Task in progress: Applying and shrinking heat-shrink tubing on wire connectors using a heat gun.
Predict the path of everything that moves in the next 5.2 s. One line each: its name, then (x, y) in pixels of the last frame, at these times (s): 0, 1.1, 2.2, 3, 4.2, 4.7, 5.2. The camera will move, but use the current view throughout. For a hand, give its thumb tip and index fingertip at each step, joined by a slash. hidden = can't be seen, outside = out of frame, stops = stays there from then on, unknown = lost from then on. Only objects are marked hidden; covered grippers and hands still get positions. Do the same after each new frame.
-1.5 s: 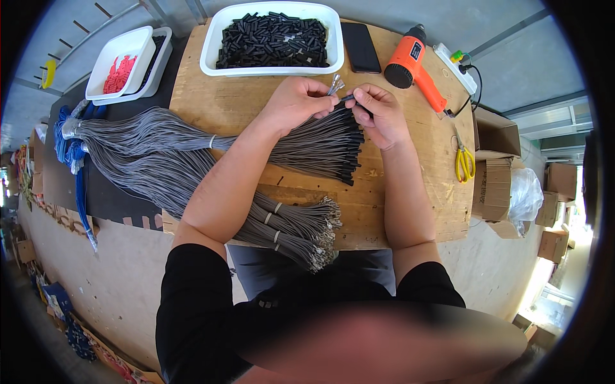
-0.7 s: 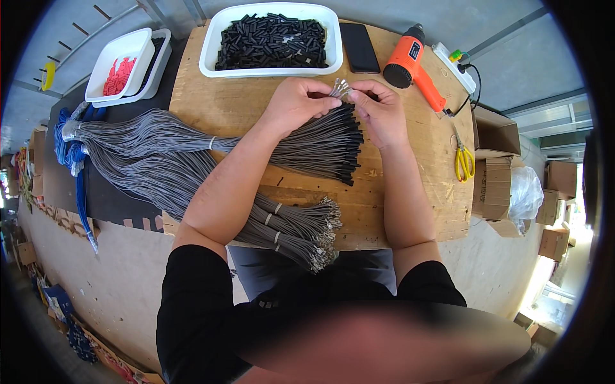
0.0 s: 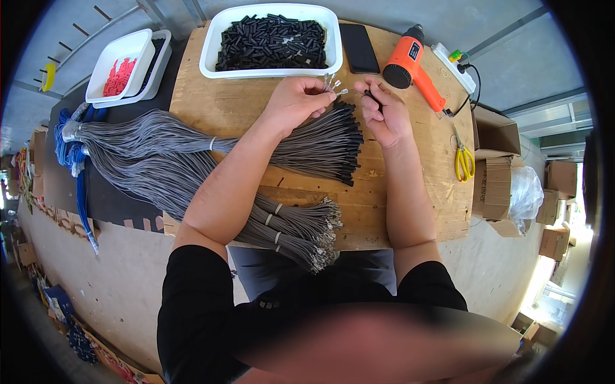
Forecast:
right hand: (375, 84)/(366, 80) (361, 91)/(350, 77) (357, 91)/(354, 84) (357, 90)/(354, 87) (363, 88)/(353, 91) (371, 88)/(364, 79) (420, 88)/(432, 74)

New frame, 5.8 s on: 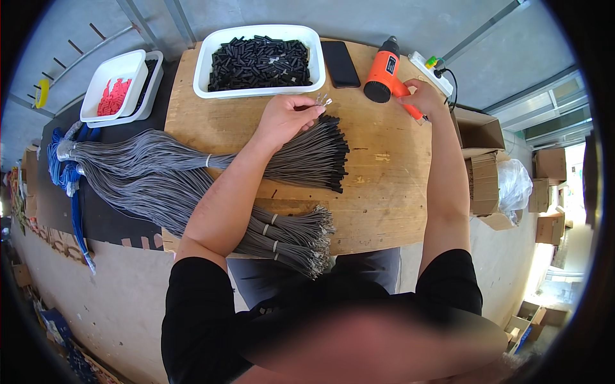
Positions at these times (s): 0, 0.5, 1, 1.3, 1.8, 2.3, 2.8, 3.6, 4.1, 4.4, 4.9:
handful of black heat-shrink sleeves: hidden (415, 103) hidden hidden hidden hidden (356, 119) (352, 122) (359, 119) stops
right hand: (400, 101)/(406, 88) (407, 87)/(402, 80) (351, 98)/(349, 102) (342, 106)/(342, 99) (341, 107)/(339, 100) (339, 106)/(338, 102) (351, 98)/(342, 104) (344, 103)/(339, 108) (352, 101)/(346, 99) (358, 103)/(354, 94) (356, 102)/(356, 96)

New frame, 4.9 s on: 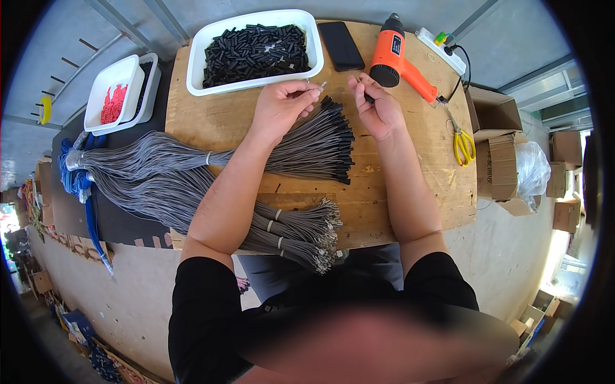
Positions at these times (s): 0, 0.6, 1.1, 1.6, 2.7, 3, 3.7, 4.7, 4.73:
few gray wires with metal terminals: (316, 89) (325, 93) (324, 93) (324, 94) (325, 100) stops
handful of black heat-shrink sleeves: (369, 99) hidden hidden hidden hidden hidden (363, 108) (358, 111) (358, 112)
left hand: (316, 93)/(319, 90) (321, 97)/(324, 95) (321, 96)/(323, 97) (319, 97)/(321, 96) (321, 103)/(320, 102) stops
right hand: (362, 85)/(360, 78) (360, 82)/(353, 76) (349, 91)/(343, 85) (345, 94)/(343, 86) (345, 94)/(343, 85) (343, 95)/(342, 88) (358, 83)/(346, 87) (348, 89)/(341, 93) (348, 89)/(341, 93)

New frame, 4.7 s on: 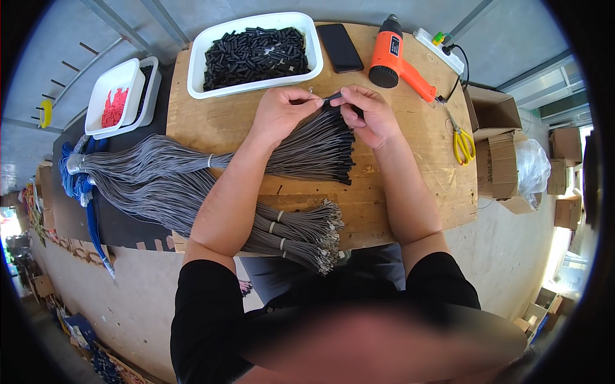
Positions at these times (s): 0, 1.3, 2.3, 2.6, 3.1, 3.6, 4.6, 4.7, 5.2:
black heat-shrink sleeve: hidden (345, 91) (336, 95) (335, 97) (333, 99) (339, 94) (334, 97) stops
right hand: (348, 90)/(341, 94) (351, 90)/(345, 84) (342, 100)/(342, 90) (342, 100)/(341, 90) (340, 100)/(340, 92) (351, 88)/(344, 88) (347, 90)/(338, 93) (346, 90)/(337, 93) (342, 91)/(333, 95)

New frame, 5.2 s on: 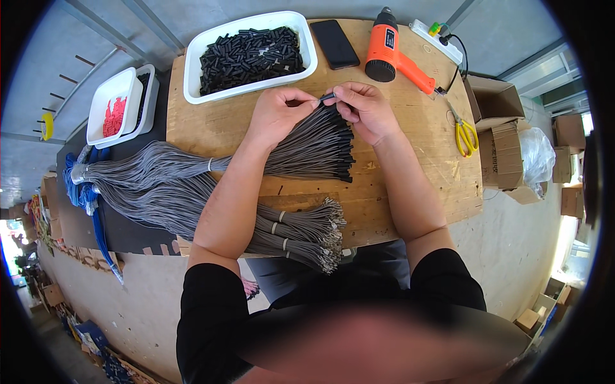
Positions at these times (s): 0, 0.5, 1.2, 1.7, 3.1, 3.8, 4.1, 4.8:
orange heat gun: (386, 49) (386, 49) (386, 49) (386, 48) (405, 36) (341, 30) (334, 30) (337, 25)
black heat-shrink sleeve: (328, 96) (315, 95) hidden hidden hidden hidden hidden hidden
left hand: (315, 104)/(316, 103) (307, 102)/(309, 99) (309, 105)/(307, 101) (302, 105)/(299, 102) (253, 187)/(245, 176) (251, 189)/(245, 179) stops
right hand: (338, 88)/(330, 93) (356, 77)/(346, 73) (397, 55)/(401, 28) (413, 80)/(414, 58) (493, 129)/(454, 78) (430, 67)/(392, 47) (425, 63)/(386, 44) (437, 56)/(394, 39)

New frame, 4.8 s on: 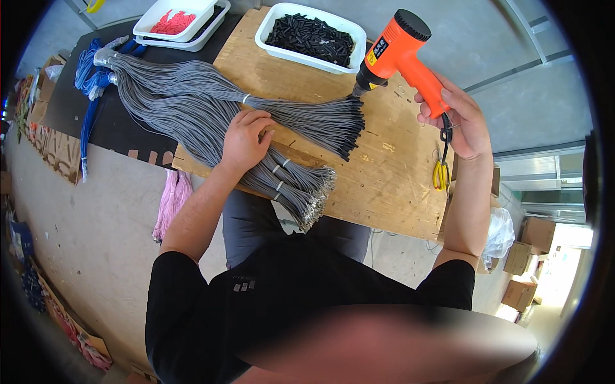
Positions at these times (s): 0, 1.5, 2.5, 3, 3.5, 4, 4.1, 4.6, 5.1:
orange heat gun: (398, 50) (396, 39) (404, 49) (410, 58) (407, 55) (425, 52) stops
left hand: (270, 131)/(271, 124) (308, 71)/(319, 74) (329, 70)/(331, 69) (330, 71)/(312, 75) (334, 90)/(347, 79) (337, 103)/(352, 101) (339, 104)/(353, 105) (340, 101)/(350, 100) (339, 93)/(345, 95)
right hand: (446, 89)/(424, 74) (462, 78)/(434, 66) (474, 93)/(447, 79) (480, 109)/(453, 91) (481, 109)/(453, 88) (494, 124)/(467, 98) (497, 126)/(472, 101) stops

